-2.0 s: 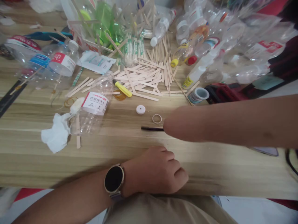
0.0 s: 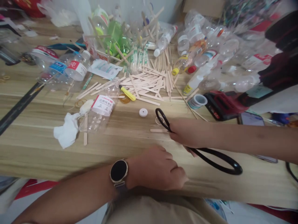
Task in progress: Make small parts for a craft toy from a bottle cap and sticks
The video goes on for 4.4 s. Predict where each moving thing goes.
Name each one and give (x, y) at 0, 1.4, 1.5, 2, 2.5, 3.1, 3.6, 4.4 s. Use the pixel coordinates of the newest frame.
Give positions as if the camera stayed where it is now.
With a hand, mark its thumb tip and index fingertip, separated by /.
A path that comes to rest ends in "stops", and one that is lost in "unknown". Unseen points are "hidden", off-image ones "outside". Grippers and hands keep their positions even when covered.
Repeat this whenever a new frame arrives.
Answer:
large black scissors: (191, 146) (171, 141) (183, 136) (182, 143) (182, 143) (180, 143) (179, 140) (180, 136)
flat wooden popsicle stick: (160, 131) (163, 122) (162, 124) (163, 124) stops
left hand: (184, 175)/(170, 176) (161, 128)/(159, 134) (163, 127)/(159, 134) (162, 128)/(158, 135) (162, 129)/(159, 136) (165, 130)/(161, 138) (164, 131)/(161, 138) (167, 130)/(163, 138)
right hand: (174, 138)/(182, 147) (175, 126)/(170, 134) (171, 129)/(171, 143) (167, 130)/(172, 153) (168, 131)/(173, 151) (179, 132)/(169, 139) (174, 133)/(168, 144) (173, 132)/(171, 147)

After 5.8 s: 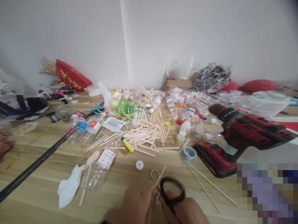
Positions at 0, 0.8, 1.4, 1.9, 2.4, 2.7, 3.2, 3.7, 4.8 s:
large black scissors: hidden (172, 205) (173, 206) (174, 205) (172, 208) (171, 208) (174, 200) (172, 199) (174, 198)
flat wooden popsicle stick: (157, 182) (155, 186) (157, 186) (155, 185) (154, 186) (154, 187) (148, 170) (155, 178) (156, 182)
left hand: (149, 195)/(154, 198) (153, 192)/(154, 200) (154, 193)/(157, 200) (151, 182)/(147, 203) (149, 184)/(146, 205) (146, 184)/(141, 205) (147, 175)/(151, 183) (151, 186)/(156, 190) (153, 193)/(155, 193)

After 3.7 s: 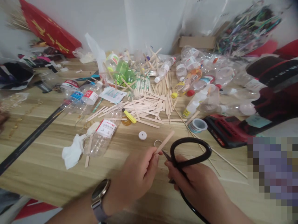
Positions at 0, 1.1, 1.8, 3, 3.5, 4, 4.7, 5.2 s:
large black scissors: (179, 168) (181, 167) (176, 167) (170, 175) (170, 172) (174, 167) (187, 176) (182, 176)
flat wooden popsicle stick: (160, 148) (162, 152) (162, 153) (163, 154) (163, 153) (163, 153) (158, 143) (163, 152)
left hand: (156, 156)/(161, 159) (158, 163)/(161, 162) (159, 164)/(160, 163) (157, 165)/(162, 162) unknown
right hand: (168, 162)/(170, 175) (170, 164)/(171, 180) (172, 163)/(170, 176) (176, 169)/(172, 175) (175, 164)/(173, 172) (174, 163)/(174, 175) (171, 169)/(177, 185) (168, 168)/(172, 188)

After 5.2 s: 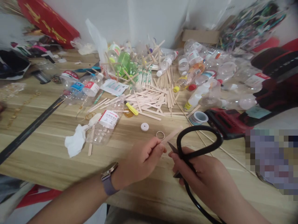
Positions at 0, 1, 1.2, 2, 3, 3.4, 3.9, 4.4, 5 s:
large black scissors: (185, 161) (172, 169) (171, 167) (182, 167) (173, 163) (171, 162) (171, 162) (174, 155) (185, 169)
left hand: (163, 144)/(162, 155) (166, 155)/(159, 164) (167, 150)/(162, 162) (159, 147)/(165, 135) (166, 147)/(166, 157) (165, 147)/(163, 158) (165, 149)/(162, 159) (162, 151)/(163, 152) (160, 149)/(169, 136)
right hand: (173, 154)/(176, 172) (192, 159)/(177, 146) (191, 155)/(175, 142) (165, 143)/(162, 155) (193, 153)/(176, 144) (192, 151)/(176, 144) (191, 152)/(176, 144) (182, 151)/(176, 155) (169, 150)/(166, 159)

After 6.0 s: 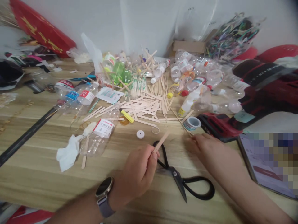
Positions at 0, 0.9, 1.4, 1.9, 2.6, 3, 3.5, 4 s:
flat wooden popsicle stick: (158, 146) (138, 133) (138, 135) (150, 137) (158, 144) (156, 145) (155, 145) (156, 147)
long thin bamboo skewer: (190, 133) (200, 144) (200, 149) (201, 155) (203, 166) (193, 177) (218, 165) (214, 169)
left hand: (154, 153)/(157, 160) (140, 132)/(144, 137) (141, 131)/(144, 137) (152, 141)/(155, 144) (156, 152)/(156, 150) (155, 155)/(155, 148) (155, 152)/(154, 165) (154, 156)/(155, 155)
right hand: (190, 142)/(193, 149) (200, 146)/(195, 146) (191, 149)/(186, 149) unknown

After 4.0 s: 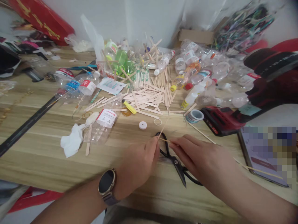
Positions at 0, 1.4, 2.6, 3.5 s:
long thin bamboo skewer: (217, 157) (205, 154) (221, 156) (194, 164)
right hand: (174, 145)/(176, 150) (171, 144)/(171, 155) (183, 146)/(173, 150) (166, 143)/(174, 156)

